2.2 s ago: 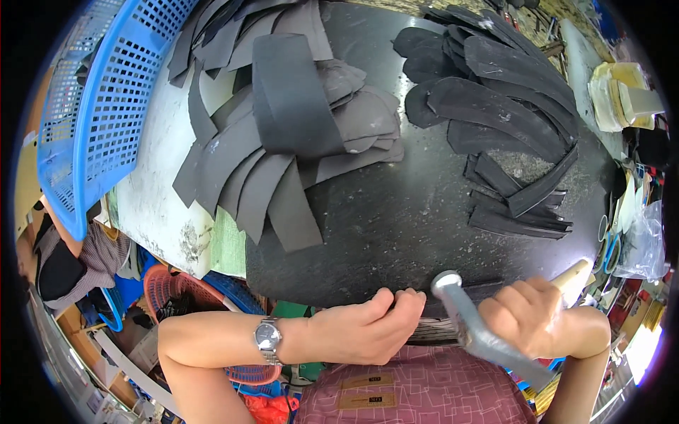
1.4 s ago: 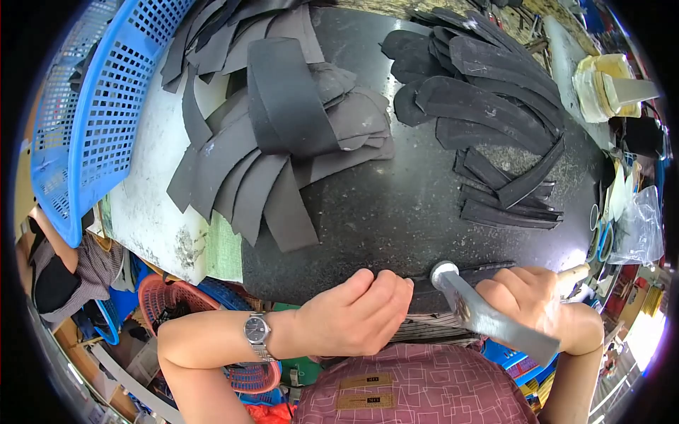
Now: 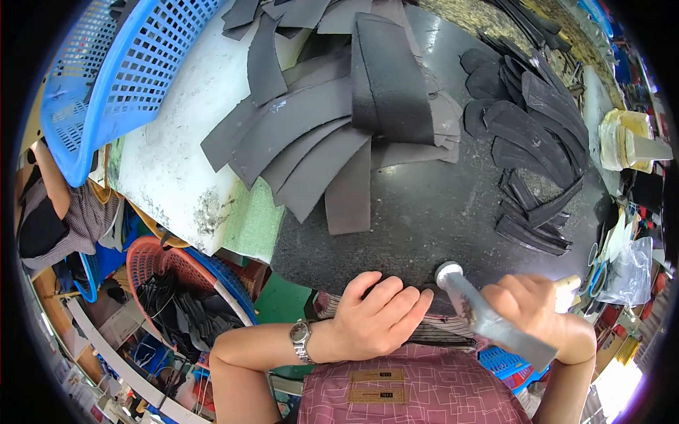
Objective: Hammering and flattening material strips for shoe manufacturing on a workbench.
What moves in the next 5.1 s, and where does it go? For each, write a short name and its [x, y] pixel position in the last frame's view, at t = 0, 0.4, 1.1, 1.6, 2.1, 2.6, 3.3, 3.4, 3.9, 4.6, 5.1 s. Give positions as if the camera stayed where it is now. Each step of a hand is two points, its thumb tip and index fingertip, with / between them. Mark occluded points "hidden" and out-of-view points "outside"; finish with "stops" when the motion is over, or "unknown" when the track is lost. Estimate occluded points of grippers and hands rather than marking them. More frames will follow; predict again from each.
metal hammer with wooden handle: [486, 319] [486, 323] [477, 332] [481, 327] [475, 323] [495, 319] [508, 341] [494, 343] [471, 348] [510, 325] [503, 330]
black material strip: [437, 301] [436, 301] [443, 304] [435, 301] [436, 302] [449, 302] [482, 302] [476, 304] [465, 316] [474, 308] [469, 314]
left hand: [412, 309]/[425, 294] [415, 303]/[425, 289] [419, 313]/[425, 295] [409, 310]/[424, 296] [412, 329]/[429, 302] [428, 299]/[440, 276] [480, 294]/[498, 272] [472, 296]/[488, 277] [454, 284]/[467, 272] [446, 306]/[465, 286] [446, 315]/[463, 290]
right hand: [486, 319]/[487, 293] [485, 320]/[488, 298] [494, 323]/[491, 300] [484, 327]/[487, 307] [477, 323]/[478, 302] [492, 325]/[497, 302] [505, 344]/[514, 324] [497, 341]/[507, 327] [483, 336]/[497, 335] [514, 326]/[521, 309] [510, 327]/[516, 309]

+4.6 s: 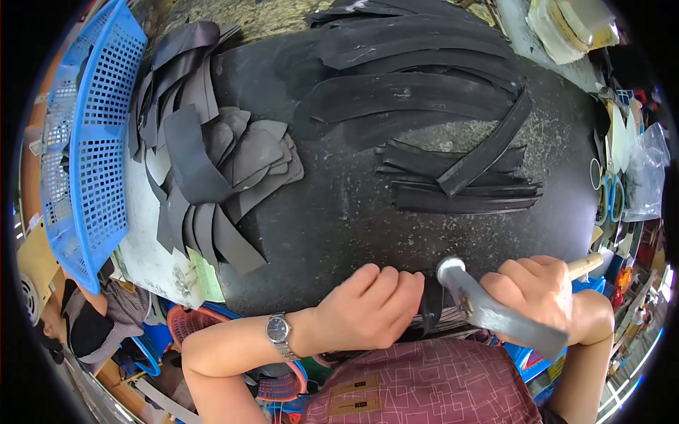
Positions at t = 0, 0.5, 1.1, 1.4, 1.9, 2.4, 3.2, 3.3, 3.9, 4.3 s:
metal hammer with wooden handle: [483, 311] [472, 319] [531, 272] [526, 311] [491, 331] [504, 310] [490, 292] [474, 306] [530, 280] [509, 304]
black material strip: [432, 299] [431, 306] [405, 302] [411, 294] [408, 297] [404, 292] [407, 271] [407, 275] [478, 273] [464, 280]
left hand: [398, 304]/[411, 279] [405, 312]/[414, 282] [423, 327]/[428, 307] [418, 324]/[433, 299] [445, 290]/[454, 270] [442, 294]/[457, 277] [421, 307]/[430, 288] [417, 306]/[429, 287] [454, 283]/[475, 266] [435, 294]/[455, 272]
right hand: [492, 308]/[490, 290] [485, 312]/[480, 292] [511, 284]/[522, 270] [512, 316]/[522, 299] [500, 324]/[506, 312] [517, 305]/[523, 288] [487, 303]/[495, 290] [482, 307]/[489, 296] [527, 289]/[539, 273] [514, 300]/[522, 286]

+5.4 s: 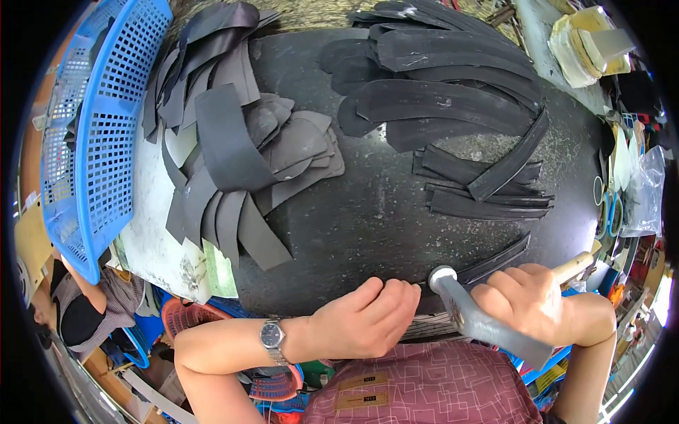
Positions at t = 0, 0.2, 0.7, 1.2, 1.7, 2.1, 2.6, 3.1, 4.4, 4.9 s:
metal hammer with wooden handle: [477, 323] [474, 323] [478, 329] [457, 332] [449, 335] [527, 296] [502, 327] [514, 313] [548, 297] [530, 311]
black material strip: [451, 280] [446, 278] [441, 281] [443, 285] [449, 284] [463, 274] [461, 273] [451, 274] [495, 213] [495, 213]
black material strip: [446, 101] [446, 101] [446, 101] [446, 101] [446, 101] [446, 101] [446, 101] [446, 101] [448, 278] [445, 274]
left hand: [394, 315]/[408, 290] [396, 318]/[406, 296] [396, 309]/[408, 294] [396, 316]/[401, 295] [398, 324]/[404, 306] [450, 327]/[461, 296] [433, 312]/[448, 292] [428, 307]/[438, 297] [469, 280]/[486, 269] [467, 290]/[487, 273]
right hand: [482, 318]/[483, 300] [481, 319]/[480, 302] [487, 328]/[483, 306] [472, 329]/[473, 311] [464, 322]/[464, 307] [514, 302]/[520, 280] [504, 311]/[508, 295] [505, 299]/[514, 290] [539, 287]/[549, 276] [531, 318]/[536, 299]

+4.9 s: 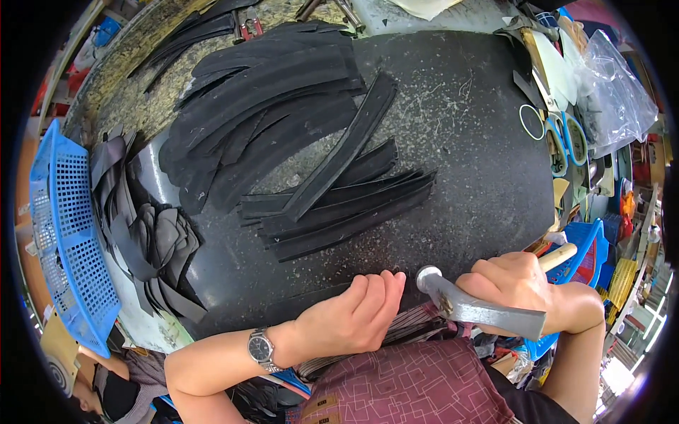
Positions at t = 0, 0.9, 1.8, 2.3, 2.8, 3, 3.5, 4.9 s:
metal hammer with wooden handle: [465, 306] [386, 323] [377, 327] [341, 337] [331, 340] [324, 344] [327, 347] [317, 351]
black material strip: [345, 291] [310, 291] [310, 317] [286, 327] [277, 333] [277, 335] [279, 334] [287, 335]
left hand: [379, 300]/[396, 277] [333, 312]/[346, 289] [303, 334]/[303, 307] [290, 339]/[281, 315] [286, 338]/[277, 325] [289, 342]/[278, 324] [293, 336]/[283, 324] [306, 342]/[296, 328]
right hand: [472, 313]/[466, 292] [410, 308]/[416, 296] [388, 322]/[368, 305] [351, 331]/[325, 314] [339, 335]/[313, 318] [333, 335]/[305, 321] [338, 333]/[306, 321] [324, 340]/[296, 329]

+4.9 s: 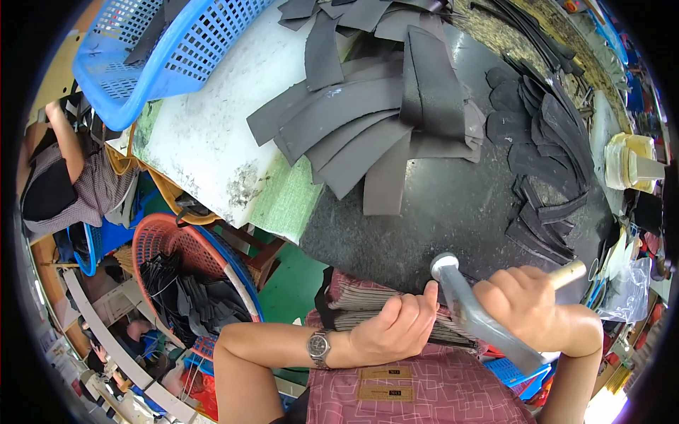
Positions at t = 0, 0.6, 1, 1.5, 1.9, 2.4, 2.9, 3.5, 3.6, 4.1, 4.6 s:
metal hammer with wooden handle: [474, 319] [504, 272] [493, 233] [489, 229] [492, 266] [554, 289] [551, 285] [547, 289] [547, 285] stops
black material strip: [436, 291] [445, 278] hidden hidden hidden [496, 264] [514, 300] stops
left hand: [419, 306]/[427, 289] [434, 281]/[439, 265] [418, 227]/[419, 204] [454, 224]/[451, 203] [482, 180]/[477, 187] [490, 263]/[501, 247] outside outside outside outside outside
right hand: [480, 312]/[481, 292] [490, 276]/[500, 262] [464, 234]/[477, 221] [466, 228]/[479, 217] [478, 272]/[485, 257] [555, 302]/[544, 283] [552, 291]/[544, 276] [549, 294]/[541, 279] [548, 290]/[540, 276] [552, 292]/[546, 276] [551, 288]/[545, 271]

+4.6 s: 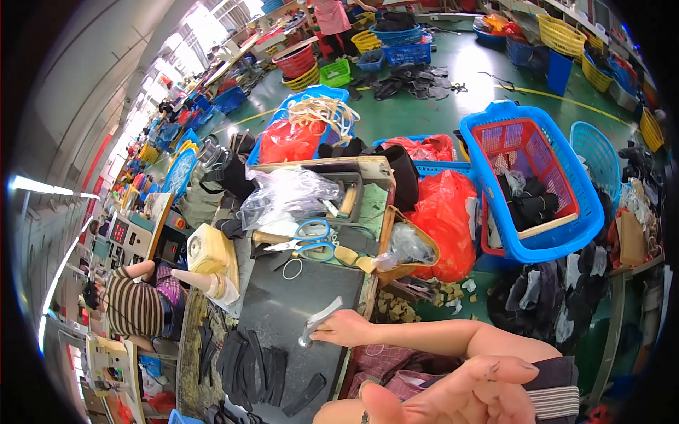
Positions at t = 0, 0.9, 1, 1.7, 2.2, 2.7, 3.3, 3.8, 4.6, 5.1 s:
metal hammer with wooden handle: [319, 319] [328, 314] [328, 314] [333, 318] [343, 376] [345, 372] [332, 367] [337, 370] [330, 387] [328, 408]
black material strip: [307, 396] [307, 396] [307, 396] [312, 392] [315, 401] [313, 399] [312, 399] [311, 400] [318, 398] [316, 411]
left hand: [341, 397]/[525, 363] [267, 415]/outside [265, 416]/outside [325, 395]/[316, 393] [332, 394]/[316, 389] [333, 386]/[323, 373] [334, 392]/[329, 376] [332, 395]/[326, 383] [329, 413]/[323, 403] outside/[319, 416]
right hand: [313, 336]/[314, 333] [321, 332]/[325, 328] [321, 332]/[325, 328] [328, 336]/[333, 329] [348, 381]/[333, 372] [353, 372]/[336, 365] [340, 365]/[323, 359] [343, 367]/[328, 361] [334, 385]/[322, 381] [330, 398]/[317, 395]

